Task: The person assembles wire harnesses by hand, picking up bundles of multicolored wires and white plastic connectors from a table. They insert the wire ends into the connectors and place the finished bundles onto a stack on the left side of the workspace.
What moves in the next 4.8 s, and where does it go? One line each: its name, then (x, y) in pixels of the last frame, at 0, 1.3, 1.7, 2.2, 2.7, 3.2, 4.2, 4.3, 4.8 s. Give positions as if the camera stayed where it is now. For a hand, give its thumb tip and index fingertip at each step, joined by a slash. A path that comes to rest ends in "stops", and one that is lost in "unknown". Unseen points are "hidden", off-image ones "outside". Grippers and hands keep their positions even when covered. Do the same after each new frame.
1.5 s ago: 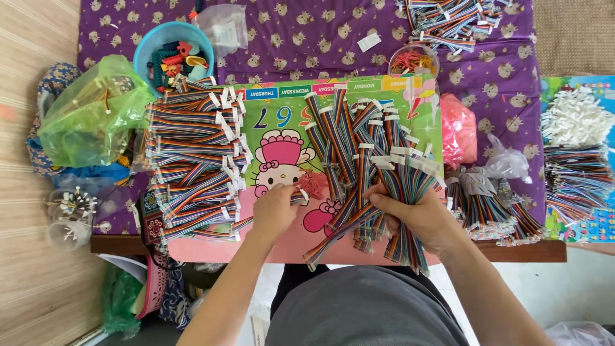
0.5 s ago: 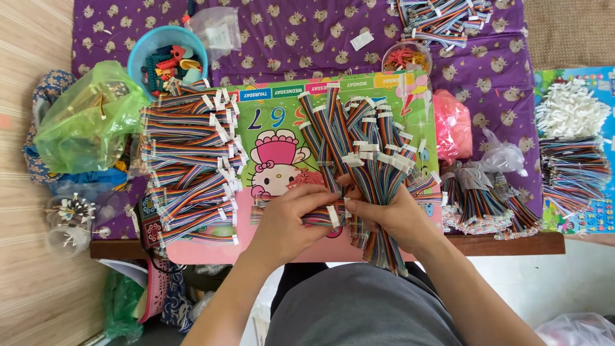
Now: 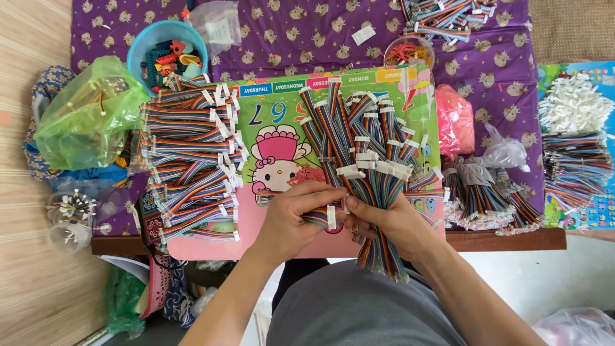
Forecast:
bundle of multicolored ribbon cables: (377, 207) (415, 195) (410, 213) (374, 146) (417, 141) (377, 183) (382, 193) (380, 193) (389, 201)
ribbon cable with white connector: (300, 211) (258, 187) (269, 191) (277, 192) (286, 180) (303, 193) (298, 202) (304, 205) (322, 204)
left hand: (343, 215)/(344, 193) (285, 184)/(279, 173) (287, 187)/(284, 179) (301, 186)/(296, 179) (307, 177)/(300, 175) (331, 199)/(336, 172) (325, 207)/(335, 180) (331, 207)/(344, 185) (355, 210)/(358, 191)
right hand: (342, 202)/(350, 209) (401, 170)/(384, 177) (390, 190)/(387, 193) (349, 146)/(365, 135) (386, 142)/(385, 134) (338, 178)/(345, 178) (342, 200)/(344, 203) (340, 204)/(343, 203) (352, 201)/(360, 213)

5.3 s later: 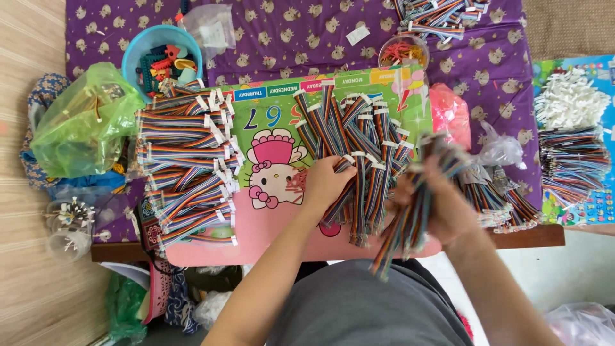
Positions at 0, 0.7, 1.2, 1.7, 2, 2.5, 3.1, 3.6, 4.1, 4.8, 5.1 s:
bundle of multicolored ribbon cables: (421, 197) (392, 187) (388, 197) (369, 197) (351, 195) (368, 192) (373, 190) (371, 199) (373, 202) (372, 215) (404, 213)
ribbon cable with white connector: (332, 175) (319, 208) (265, 194) (272, 192) (286, 191) (296, 200) (299, 202) (292, 207) (294, 211) (309, 219) (327, 211)
ribbon cable with white connector: hidden (328, 238) (331, 229) (328, 223) (322, 222) (326, 225) hidden hidden hidden hidden hidden
left hand: (356, 167)/(350, 173) (351, 212)/(356, 200) (293, 186)/(283, 179) (294, 189)/(289, 183) (307, 203)/(308, 194) (337, 200)/(334, 184) (329, 212)/(333, 183) (332, 208)/(335, 188) (334, 237)/(339, 190) (343, 228)/(348, 205) (361, 233)/(363, 201)
right hand: (426, 158)/(411, 179) (363, 188)/(373, 189) (356, 201)/(356, 195) (339, 193)/(342, 191) (320, 203)/(329, 204) (333, 188)/(341, 185) (338, 188)/(340, 180) (339, 199)/(342, 201) (343, 204)/(347, 207) (338, 226)/(345, 222) (379, 217)/(381, 216)

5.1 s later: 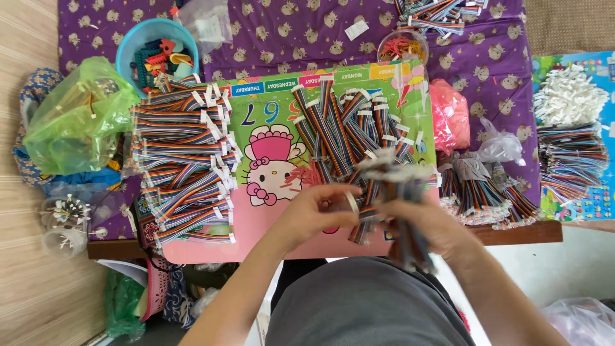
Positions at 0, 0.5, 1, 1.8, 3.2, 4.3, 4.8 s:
bundle of multicolored ribbon cables: (402, 207) (417, 207) (412, 209) (445, 182) (365, 198) (377, 204) (375, 207)
ribbon cable with white connector: (323, 206) (328, 189) (335, 223) (322, 199) (287, 206) (297, 216) (300, 219)
left hand: (358, 227)/(359, 195) (355, 181)/(341, 174) (353, 232)/(363, 219) (347, 188)/(342, 183) (317, 217)/(313, 197) (324, 223)/(333, 197) (338, 219)/(340, 200)
right hand: (376, 211)/(378, 210) (426, 168)/(407, 195) (403, 180)/(400, 203) (419, 164)/(413, 155) (336, 200)/(338, 198) (335, 212)/(338, 199) (345, 206)/(353, 212)

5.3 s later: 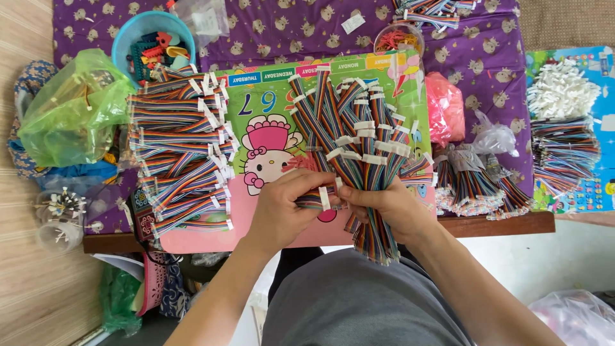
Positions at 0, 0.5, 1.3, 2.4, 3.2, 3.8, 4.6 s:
bundle of multicolored ribbon cables: (371, 194) (377, 197) (364, 198) (386, 158) (390, 166) (368, 192) (374, 198)
ribbon cable with white connector: (298, 200) (286, 198) (298, 214) (268, 189) (292, 186) (302, 199) (300, 203)
left hand: (335, 201)/(334, 179) (311, 194)/(322, 171) (332, 206)/(336, 200) (290, 187)/(284, 180) (322, 182)/(323, 163) (333, 205)/(335, 181) (342, 224)/(337, 186)
right hand: (339, 192)/(349, 195) (341, 196)/(352, 204) (332, 207)/(345, 210) (372, 165)/(379, 149) (357, 170)/(366, 164) (327, 189)/(346, 191) (337, 197)/(350, 200)

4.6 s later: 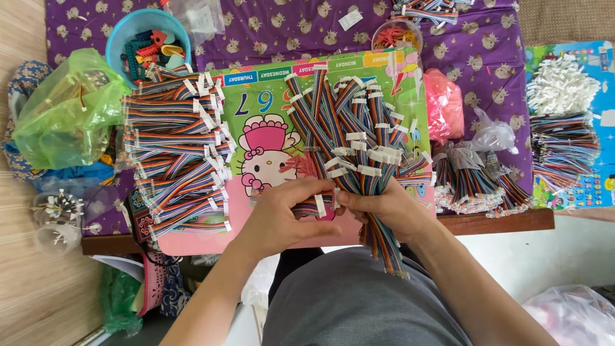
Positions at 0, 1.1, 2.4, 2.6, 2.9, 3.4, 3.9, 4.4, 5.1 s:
bundle of multicolored ribbon cables: (371, 200) (367, 192) (419, 127) (424, 129) (409, 143) (380, 173) (383, 184) (382, 182) (376, 188)
ribbon cable with white connector: (296, 207) (304, 203) (277, 188) (282, 178) (292, 178) (306, 191) (299, 194) (297, 195) (310, 199)
ribbon cable with white connector: hidden hidden (382, 168) (384, 167) (352, 190) (319, 232) hidden hidden hidden
left hand: (338, 228)/(334, 188) (333, 201)/(335, 184) (293, 188)/(304, 170) (306, 176)/(312, 168) (327, 165)/(331, 158) (343, 184)/(337, 162) (337, 189)/(337, 167) (331, 202)/(336, 163) (337, 193)/(342, 176)
right hand: (334, 199)/(347, 202) (335, 190)/(340, 192) (396, 135)/(412, 135) (389, 135)/(398, 131) (372, 150)/(376, 139) (344, 173)/(347, 163) (344, 182)/(350, 176) (341, 183)/(349, 180) (337, 189)/(344, 188)

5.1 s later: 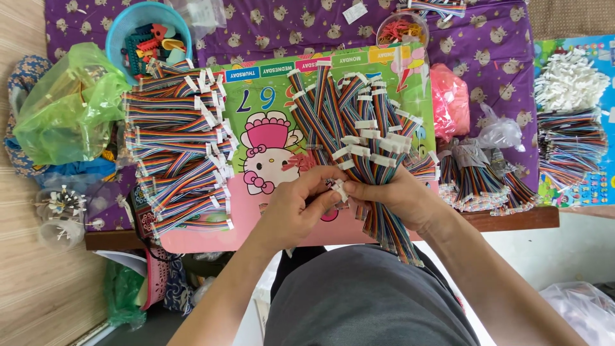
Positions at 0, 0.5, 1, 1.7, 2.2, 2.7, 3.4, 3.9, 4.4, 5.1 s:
bundle of multicolored ribbon cables: (379, 190) (345, 189) (474, 176) (456, 176) (451, 169) (440, 178) (405, 197) (404, 197) (407, 193) (396, 196)
ribbon cable with white connector: (311, 202) (304, 165) (254, 175) (262, 175) (294, 179) (340, 198) (320, 200) (320, 196) (317, 201) (327, 202)
ribbon cable with white connector: hidden (401, 178) (401, 178) (385, 182) (378, 183) (348, 192) hidden hidden hidden hidden
left hand: (339, 196)/(344, 178) (325, 155)/(322, 137) (273, 173)/(265, 174) (285, 174)/(280, 173) (322, 181)/(331, 173) (385, 202)/(387, 175) (366, 197)/(368, 174) (367, 195)/(371, 171) (345, 200)/(366, 170) (358, 198)/(364, 180)
right hand: (338, 191)/(346, 190) (318, 173)/(313, 166) (448, 177)/(447, 171) (425, 176)/(429, 170) (413, 175)/(417, 161) (395, 180)/(400, 170) (369, 185)/(370, 181) (370, 186)/(372, 184) (363, 191)/(370, 189) (354, 188)/(359, 189)

